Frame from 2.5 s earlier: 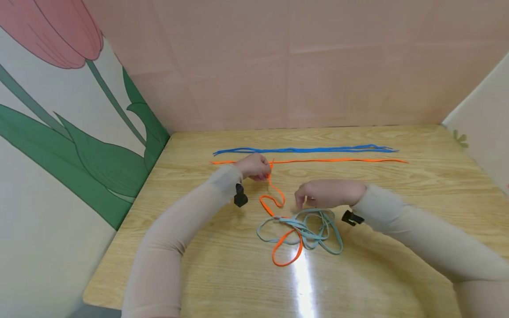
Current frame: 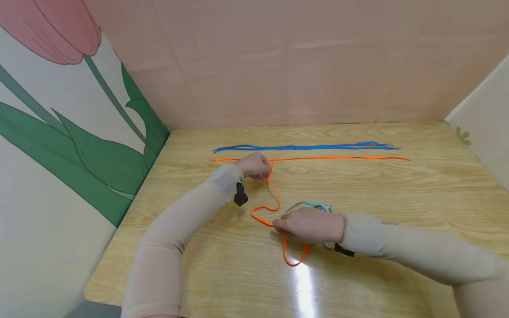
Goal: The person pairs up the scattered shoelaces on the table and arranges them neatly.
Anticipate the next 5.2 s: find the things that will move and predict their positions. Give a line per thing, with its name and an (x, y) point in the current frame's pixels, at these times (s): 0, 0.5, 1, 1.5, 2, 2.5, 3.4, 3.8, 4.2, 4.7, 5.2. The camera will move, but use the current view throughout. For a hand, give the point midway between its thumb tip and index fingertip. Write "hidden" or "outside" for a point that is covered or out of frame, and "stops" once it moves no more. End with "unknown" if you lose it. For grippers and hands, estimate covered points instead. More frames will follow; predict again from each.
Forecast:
orange shoelace: (270, 224) (276, 225) (282, 218) (283, 218) (279, 220) (279, 221) (283, 216) (283, 216) (283, 217) (287, 220) (289, 226)
light blue shoelace: (315, 206) (315, 206) (312, 232) (310, 229) (316, 204) (316, 204) (318, 214) (320, 235) (321, 237) (320, 213) (321, 210)
light blue shoelace: (326, 208) (326, 208) (326, 208) (326, 208) (326, 208) (326, 208) (326, 208) (326, 208) (326, 208) (331, 218) (332, 208)
right hand: (295, 234) (300, 241) (308, 222) (317, 211) (293, 246) (310, 233) (341, 195) (316, 223) (320, 226) (323, 194) (346, 165)

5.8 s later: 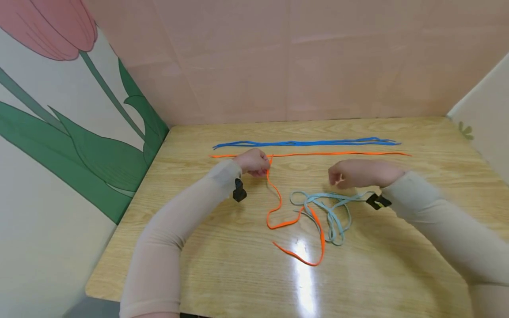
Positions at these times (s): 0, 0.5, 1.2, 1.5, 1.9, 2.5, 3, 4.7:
orange shoelace: (289, 223) (289, 222) (290, 224) (290, 224) (275, 228) (267, 220) (267, 229) (313, 123)
light blue shoelace: (328, 210) (332, 221) (330, 211) stops
left hand: (279, 168) (280, 169) (280, 169) (280, 169) (280, 169) (280, 169) (280, 169) (212, 122)
right hand: (343, 188) (316, 209) (339, 194) (329, 186) (292, 228) (287, 238) (291, 242) unknown

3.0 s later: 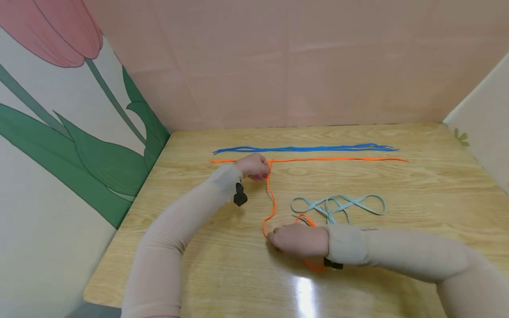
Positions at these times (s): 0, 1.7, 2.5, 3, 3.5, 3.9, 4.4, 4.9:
orange shoelace: (266, 233) (311, 128) (315, 148) (313, 158) (311, 161) stops
left hand: (279, 173) (213, 126) (225, 148) (224, 156) (224, 158) (225, 159) (219, 156) (228, 148)

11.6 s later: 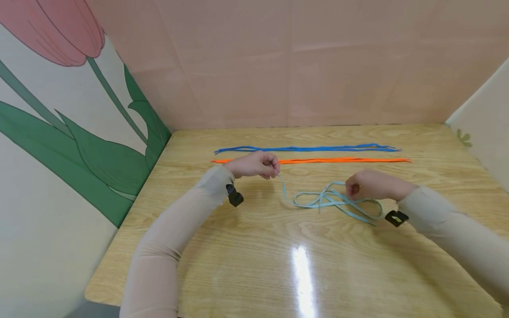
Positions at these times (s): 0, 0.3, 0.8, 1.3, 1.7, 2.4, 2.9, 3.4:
light blue shoelace: (320, 203) (320, 204) (320, 204) (319, 204) (315, 197) (310, 199) (303, 199) hidden
light blue shoelace: (347, 201) (347, 201) (343, 204) (347, 200) (347, 200) (351, 213) (340, 189) (341, 213)
left hand: (286, 173) (286, 174) (285, 173) (279, 171) (266, 167) (272, 172) (275, 173) unknown
right hand: (361, 200) (380, 213) (379, 218) (399, 187) (427, 189) (342, 210) (320, 216) unknown

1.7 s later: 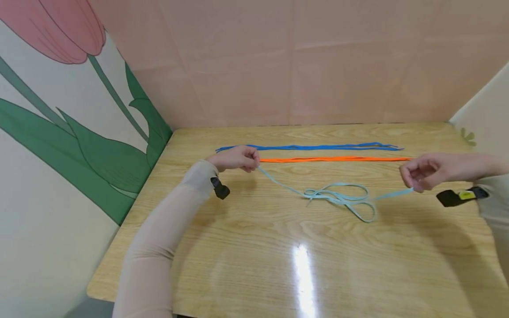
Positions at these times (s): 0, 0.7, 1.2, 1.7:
light blue shoelace: (317, 196) (311, 198) (304, 198) hidden
light blue shoelace: (348, 200) (353, 213) (341, 188) (342, 212)
left hand: (267, 165) (273, 171) (276, 172) unknown
right hand: (429, 189) (344, 209) (321, 215) unknown

